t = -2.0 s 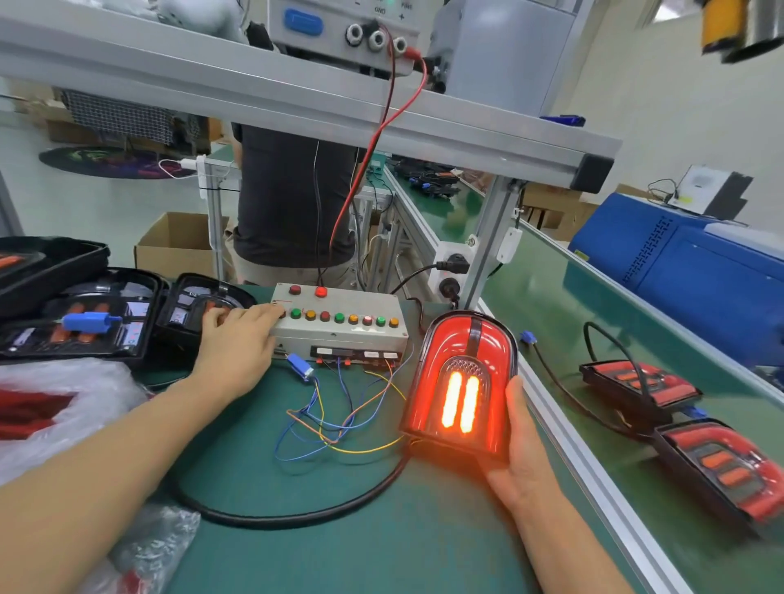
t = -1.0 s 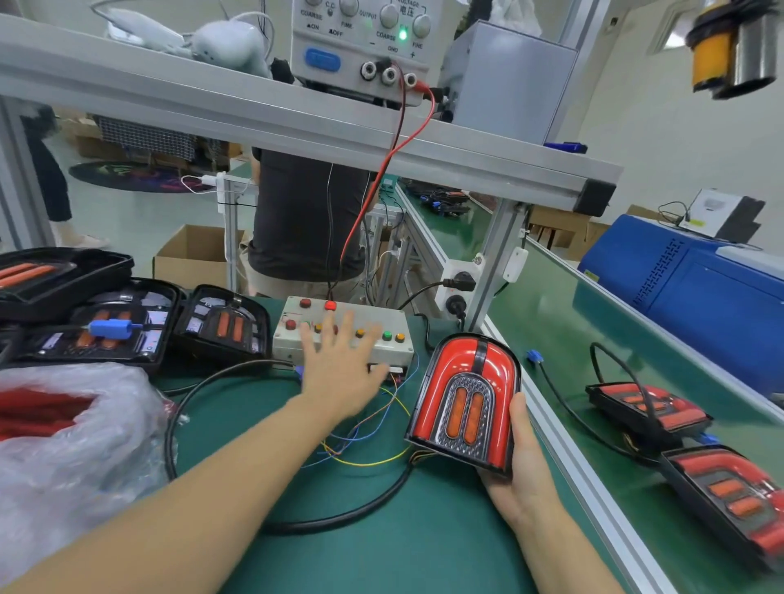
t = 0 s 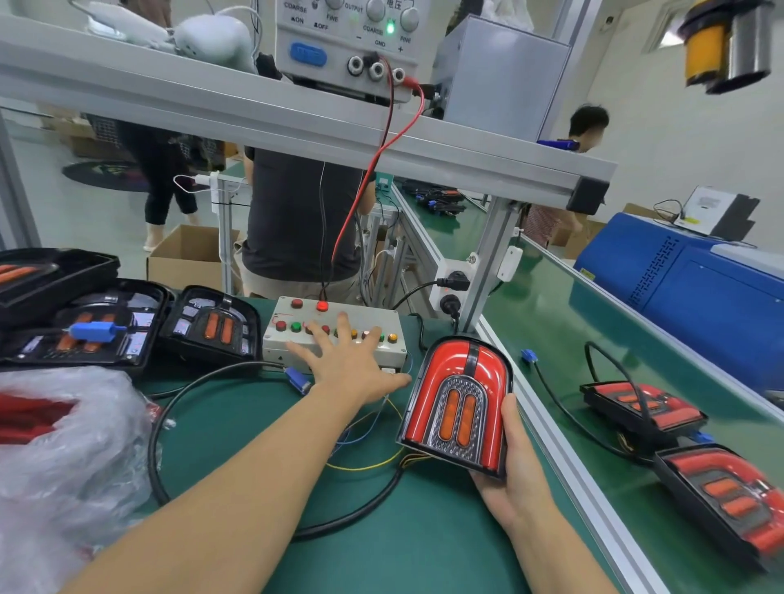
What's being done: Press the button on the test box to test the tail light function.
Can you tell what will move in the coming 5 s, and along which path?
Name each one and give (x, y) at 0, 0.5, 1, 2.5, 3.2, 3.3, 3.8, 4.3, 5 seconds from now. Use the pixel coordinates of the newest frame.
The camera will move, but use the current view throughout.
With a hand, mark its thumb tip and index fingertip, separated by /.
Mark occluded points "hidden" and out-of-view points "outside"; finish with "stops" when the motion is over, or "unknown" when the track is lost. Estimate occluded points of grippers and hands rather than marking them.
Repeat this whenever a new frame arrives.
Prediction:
red tail light with black cable: (458, 404) (455, 401) (459, 380) (471, 396) (466, 425) (470, 425) (497, 441) (453, 428) (453, 428)
colored test wires with white connector: (365, 436) (365, 436) (365, 436) (365, 436) (365, 436) (365, 436) (365, 436) (337, 455) (346, 457)
left hand: (409, 374)/(376, 325) (405, 383)/(380, 326) (395, 377)/(380, 327) (377, 372)/(384, 324) (348, 348)/(356, 304) (311, 320)/(317, 302) (281, 377)/(308, 361) (331, 363)/(350, 345) (327, 349)/(345, 348)
right hand: (504, 394)/(465, 393) (506, 391)/(464, 389) (515, 370)/(469, 366) (520, 380)/(470, 381) (491, 400)/(469, 422) (492, 404)/(475, 423) (413, 379)/(418, 359) (335, 363)/(345, 346) (339, 370)/(343, 370)

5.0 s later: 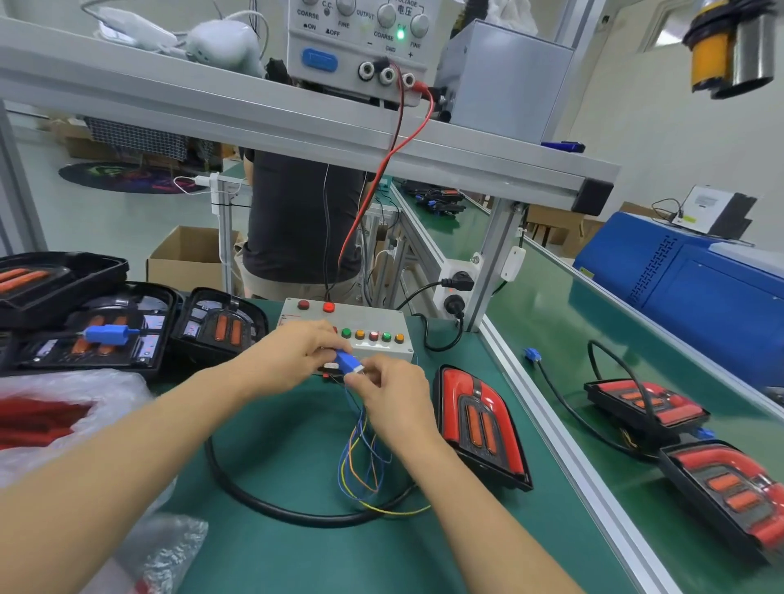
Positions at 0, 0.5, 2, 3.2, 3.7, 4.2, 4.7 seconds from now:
red tail light with black cable: (480, 425) (480, 425) (502, 375) (480, 408) (499, 393) (481, 386) (519, 373)
colored test wires with white connector: (364, 453) (395, 394) (454, 358) (399, 412) stops
left hand: (335, 348)/(352, 347) (309, 355)/(324, 349) (389, 465)/(397, 386) (265, 383)/(273, 371) (318, 300)/(337, 280) (452, 364)/(455, 358) (448, 315)/(446, 315)
right hand: (347, 370)/(351, 369) (444, 333)/(446, 346) (512, 360)/(503, 369) (479, 407)/(473, 409) (498, 398)/(505, 388) (464, 402)/(464, 379) (548, 363)/(538, 375)

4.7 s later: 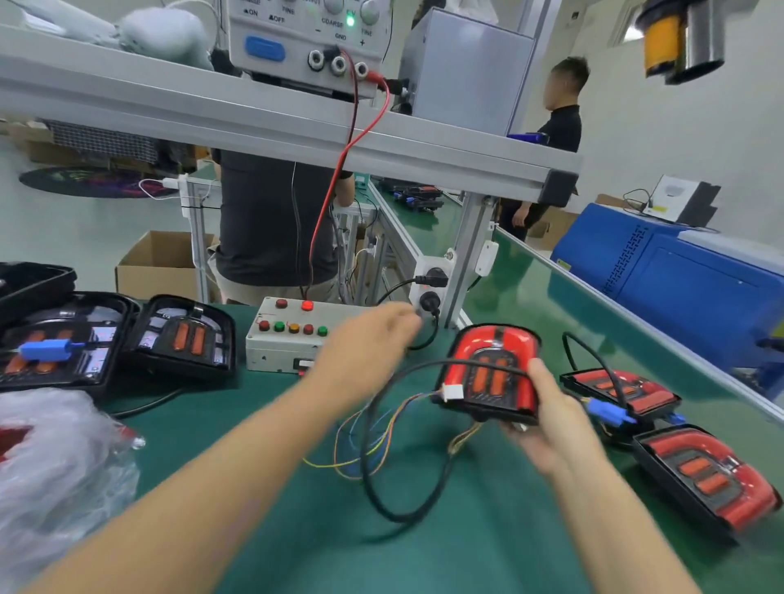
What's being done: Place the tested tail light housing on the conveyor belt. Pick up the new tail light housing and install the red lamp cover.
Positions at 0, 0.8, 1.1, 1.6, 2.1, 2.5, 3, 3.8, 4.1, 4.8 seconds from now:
red tail light with black cable: (490, 372) (615, 296) (598, 304) (599, 333) (603, 350) stops
black tail light housing with cable: (183, 337) (183, 337) (183, 337) (183, 337) (183, 337) (183, 337) (183, 337) (191, 337) (198, 305) (432, 336)
colored test wires with white connector: (365, 441) (366, 468) (371, 469) (380, 449) stops
left hand: (417, 316)/(416, 315) (354, 496)/(367, 445) (353, 504)/(353, 485) (342, 457)/(358, 460) (358, 456)/(365, 451) (361, 473)/(361, 453) (358, 474)/(367, 406) (143, 345)/(164, 329) (115, 357)/(130, 316) (232, 372)/(224, 309)
right hand: (522, 359)/(512, 372) (627, 294)/(622, 313) (611, 296)/(613, 314) (598, 329)/(628, 350) (564, 372)/(572, 386) (495, 385)/(487, 375) (449, 402)/(434, 368) (267, 413)/(248, 386) (248, 394)/(245, 390) (454, 332)/(409, 317)

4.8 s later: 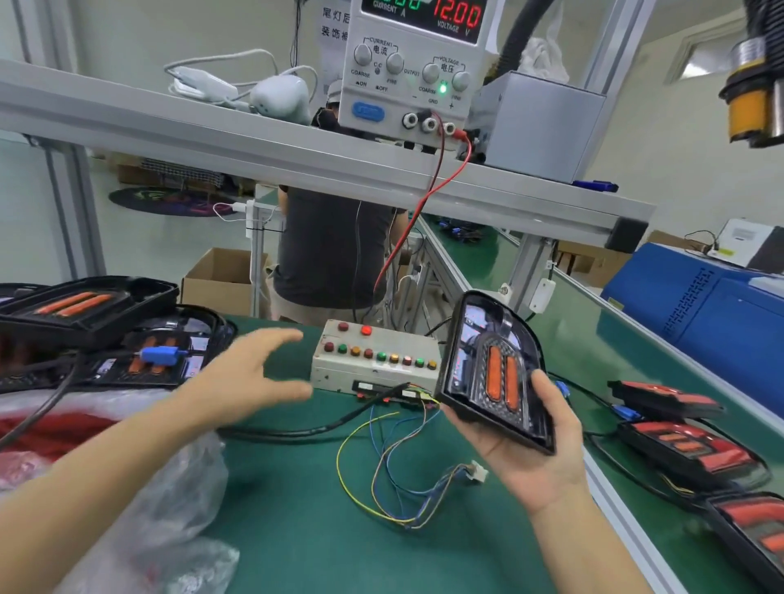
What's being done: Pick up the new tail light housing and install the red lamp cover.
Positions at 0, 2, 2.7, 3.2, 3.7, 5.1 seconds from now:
black tail light housing with cable: (497, 371) hidden hidden hidden hidden (454, 466)

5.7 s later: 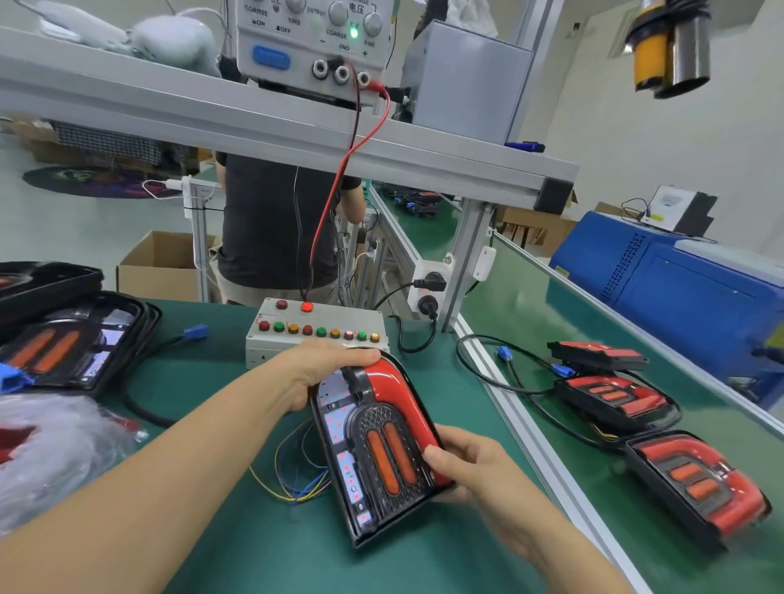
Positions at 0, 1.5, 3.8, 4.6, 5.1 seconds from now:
black tail light housing with cable: (382, 446) hidden hidden (381, 412) (378, 420)
curved red lamp cover: (407, 404) hidden hidden (401, 386) (408, 390)
curved red lamp cover: hidden hidden hidden (354, 383) (370, 392)

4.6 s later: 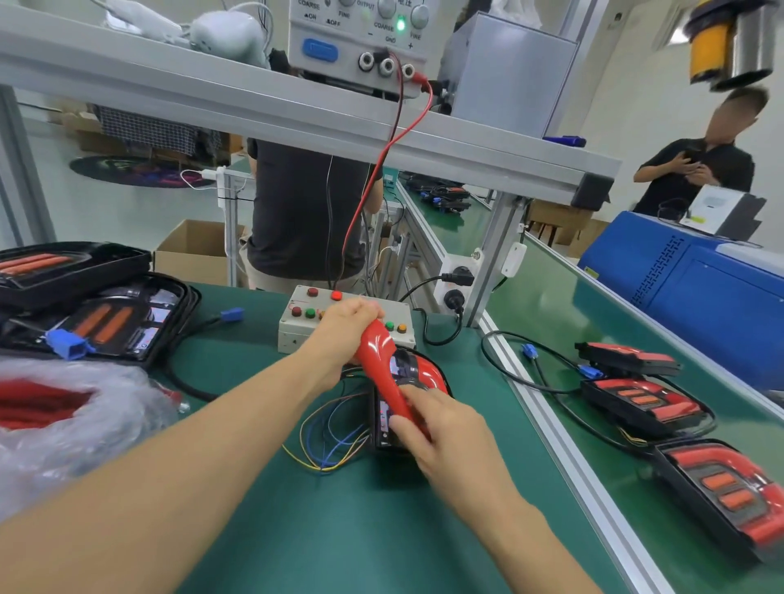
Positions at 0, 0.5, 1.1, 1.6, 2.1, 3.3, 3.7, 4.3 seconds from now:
black tail light housing with cable: (410, 398) (408, 406) (416, 395) (419, 397) (428, 381) (437, 409) (468, 401) (568, 387)
curved red lamp cover: (431, 375) (438, 379) (442, 386) (447, 388) (459, 362) (477, 401) (510, 395) (599, 386)
curved red lamp cover: (385, 370) (401, 378) (382, 375) (379, 389) (386, 378) (394, 395) (430, 374) (540, 364)
left hand: (373, 301)/(385, 317) (386, 349)/(398, 368) (370, 336)/(393, 352) (402, 359)/(392, 353) (405, 337)/(392, 329) (433, 356)/(438, 344) (443, 325)/(444, 304) (259, 388)/(278, 381)
right hand: (390, 408)/(389, 399) (396, 407)/(401, 358) (375, 467)/(399, 415) (361, 423)/(377, 365) (391, 442)/(391, 423) (502, 371)/(415, 382) (524, 389)/(452, 364) (626, 356)/(582, 346)

